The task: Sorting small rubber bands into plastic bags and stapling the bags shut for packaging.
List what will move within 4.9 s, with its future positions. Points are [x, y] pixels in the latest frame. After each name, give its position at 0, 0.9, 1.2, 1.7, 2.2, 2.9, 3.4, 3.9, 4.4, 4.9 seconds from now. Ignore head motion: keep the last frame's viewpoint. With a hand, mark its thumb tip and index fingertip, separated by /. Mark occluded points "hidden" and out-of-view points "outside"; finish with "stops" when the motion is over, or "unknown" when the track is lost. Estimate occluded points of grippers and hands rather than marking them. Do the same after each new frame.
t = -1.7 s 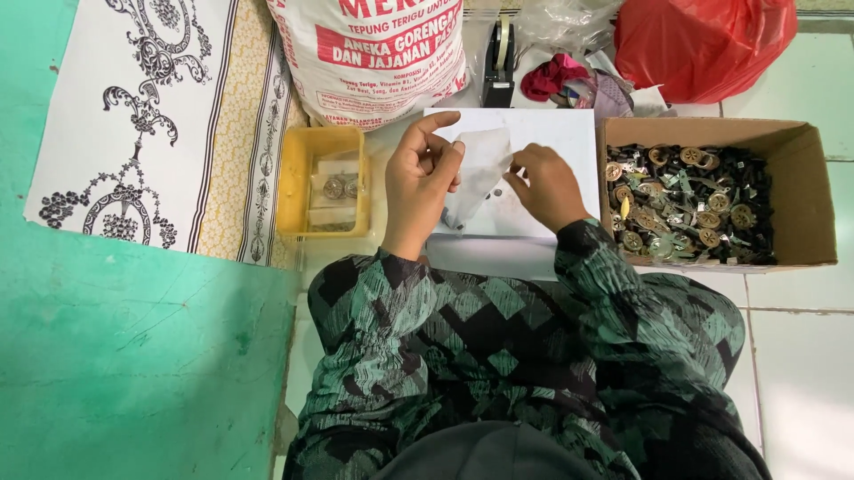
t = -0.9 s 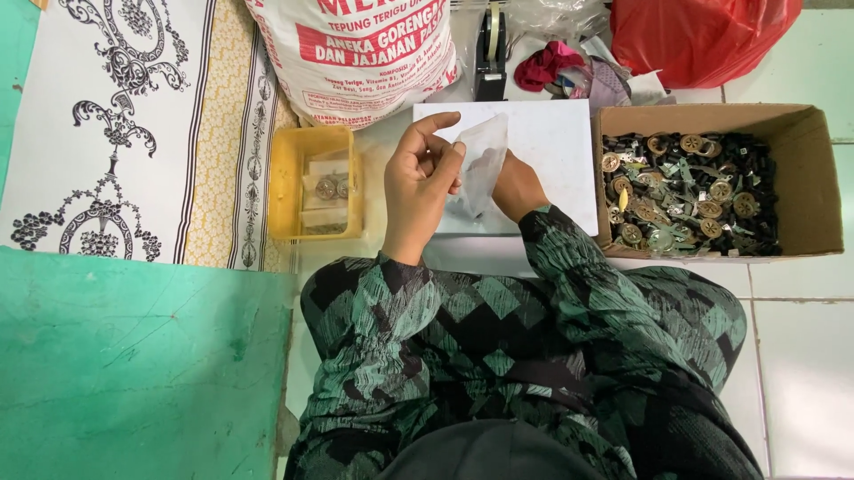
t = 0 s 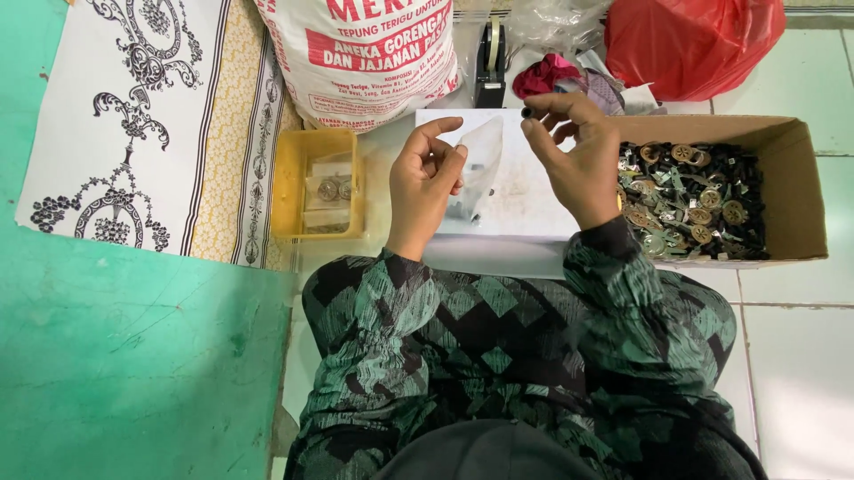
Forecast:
clear plastic bag: [476, 171] [454, 174] [459, 164] [474, 154] [481, 163] [464, 188] [452, 183] [489, 156] [500, 157] [503, 152]
left hand: [459, 152]/[458, 126] [433, 157]/[432, 132] [447, 149]/[448, 123] [456, 137]/[456, 112] [461, 143]/[460, 119] [459, 151]/[458, 123] [447, 154]/[444, 130] [446, 203]/[445, 188] [451, 209]/[460, 192] [454, 215]/[465, 195]
right hand: [522, 122]/[528, 103] [478, 141]/[467, 123] [486, 150]/[478, 142] [496, 189]/[492, 183] [497, 193]/[499, 185] [474, 147]/[477, 141] [468, 167]/[474, 160] [543, 122]/[540, 111] [560, 100]/[555, 89] [553, 80]/[550, 78]

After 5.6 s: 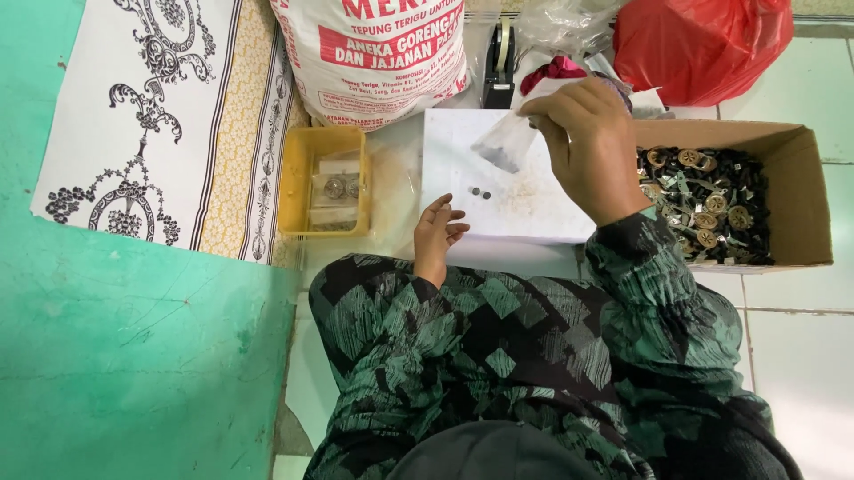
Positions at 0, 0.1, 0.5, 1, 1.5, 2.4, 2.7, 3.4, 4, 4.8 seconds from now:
clear plastic bag: [507, 140] [514, 141] [519, 153] [473, 175] [475, 180] [507, 169] [510, 170] [501, 170] [505, 173] [606, 194]
small black rubber band: [486, 195] [486, 195] hidden hidden hidden [514, 193] [553, 134] hidden hidden hidden
small black rubber band: [475, 191] [475, 191] [475, 191] [475, 191] [475, 191] [475, 191] [475, 191] [475, 191] [495, 199] hidden
left hand: [446, 209]/[451, 196] [453, 207]/[459, 194] [468, 219]/[468, 208] [437, 205]/[401, 189] [469, 153]/[469, 142] [494, 152]/[494, 147] [502, 149]/[502, 147] [487, 147]/[488, 145] [488, 151]/[489, 149] [590, 169]/[587, 169]
right hand: [530, 114]/[527, 113] [537, 109]/[524, 101] [590, 85]/[582, 75] [502, 143]/[485, 131] [484, 168]/[476, 162] [502, 189]/[512, 186] [546, 132]/[552, 124] [541, 134]/[533, 116] [501, 198]/[510, 199] [664, 172]/[656, 166]

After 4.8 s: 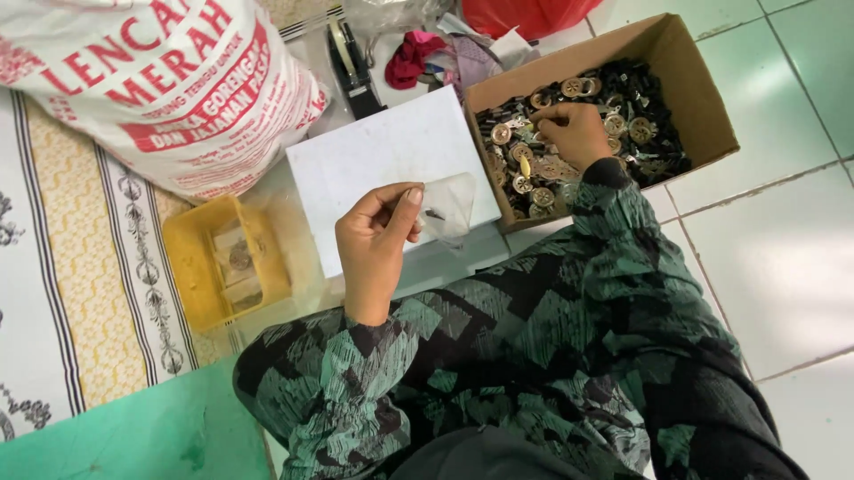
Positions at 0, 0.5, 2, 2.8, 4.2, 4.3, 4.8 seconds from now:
clear plastic bag: [447, 209] [493, 203] [324, 232] [366, 209] [459, 163] [437, 171] [378, 216]
small black rubber band: hidden hidden hidden hidden [528, 118] [505, 105] [358, 194]
left hand: [416, 194]/[421, 189] [464, 189]/[467, 185] [304, 206]/[310, 200] [331, 194]/[337, 186] [427, 147]/[429, 141] [406, 158]/[409, 152] [353, 174]/[357, 170]
right hand: [544, 123]/[536, 119] [550, 157]/[547, 150] [323, 198]/[303, 197] [398, 217]/[397, 217] [536, 119]/[533, 116] [518, 104]/[515, 99] [356, 179]/[369, 182]

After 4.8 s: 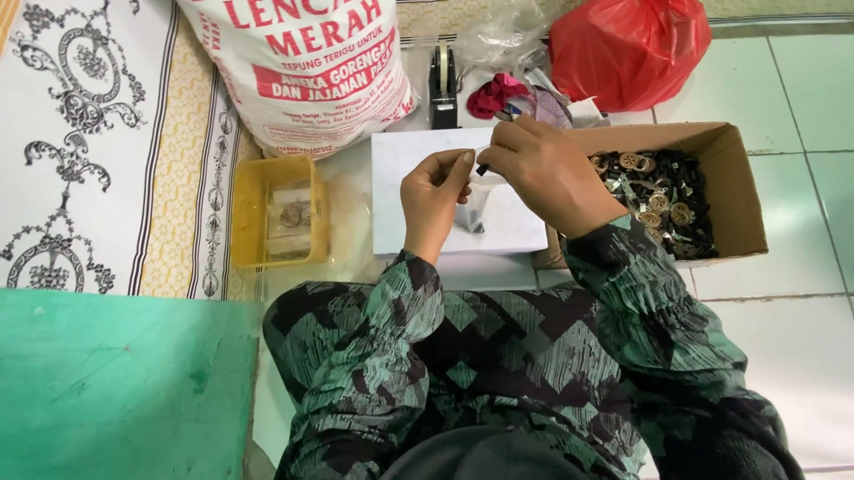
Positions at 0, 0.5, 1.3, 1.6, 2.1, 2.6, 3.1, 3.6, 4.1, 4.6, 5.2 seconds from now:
clear plastic bag: [474, 200] [456, 197] [455, 191] [464, 192] [461, 195] [458, 188] [464, 186] [461, 180] [462, 179] [462, 179] [457, 173]
left hand: [468, 157]/[469, 156] [446, 172]/[443, 154] [446, 261]/[450, 238] [449, 254]/[449, 233] [452, 254]/[451, 229] [437, 217]/[432, 249] [458, 239]/[460, 230] [474, 259]/[471, 213] [472, 204]/[463, 184] [448, 162]/[436, 144] [444, 143]/[431, 125]
right hand: [485, 157]/[497, 162] [466, 187]/[478, 182] [509, 124]/[509, 110] [465, 171]/[510, 109] [460, 135]/[472, 138] [462, 210]/[466, 208] [459, 222]/[454, 191] [462, 187]/[457, 158] [488, 141]/[510, 141] [494, 135]/[502, 134] [455, 187]/[457, 170]

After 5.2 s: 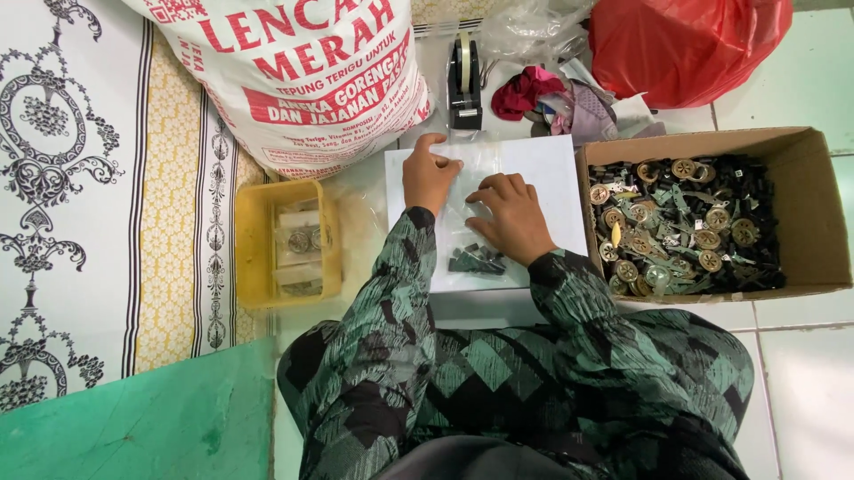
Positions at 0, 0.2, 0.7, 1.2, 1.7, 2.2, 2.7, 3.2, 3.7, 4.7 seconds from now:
clear plastic bag: [474, 204] [475, 205] [476, 206] [472, 236] stops
left hand: [457, 164]/[442, 142] [452, 138]/[439, 124] [457, 191]/[454, 175] [456, 206]/[453, 190] [454, 222]/[452, 206] [463, 223]/[454, 203] [466, 229]/[468, 196] [470, 232]/[466, 194] [471, 232]/[464, 196] [467, 251]/[469, 214]
right hand: [472, 221]/[474, 201] [473, 225]/[474, 204] [498, 192]/[513, 174] [489, 209]/[493, 194] [497, 206]/[491, 201] [490, 192]/[515, 203] [480, 222]/[473, 188] [483, 225]/[473, 191] [481, 226]/[470, 192] [476, 257]/[474, 214]

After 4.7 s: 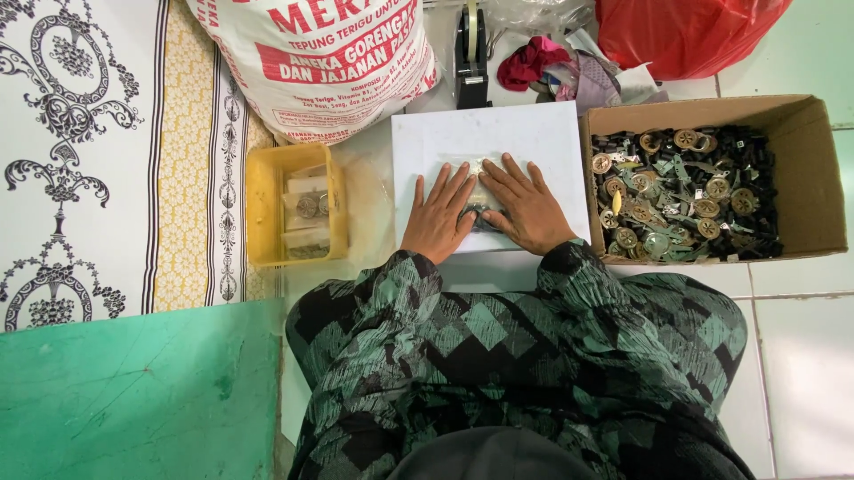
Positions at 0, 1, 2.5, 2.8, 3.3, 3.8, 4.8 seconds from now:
left hand: [472, 212]/[475, 175] [471, 215]/[472, 177] [456, 177]/[455, 166] [453, 181]/[453, 168] [445, 182]/[450, 178] [439, 184]/[447, 187] [445, 178]/[456, 178]
right hand: [481, 215]/[481, 175] [479, 218]/[478, 185] [504, 175]/[504, 165] [501, 180]/[502, 168] [506, 180]/[496, 171] [506, 177]/[497, 178] [498, 178]/[497, 176]

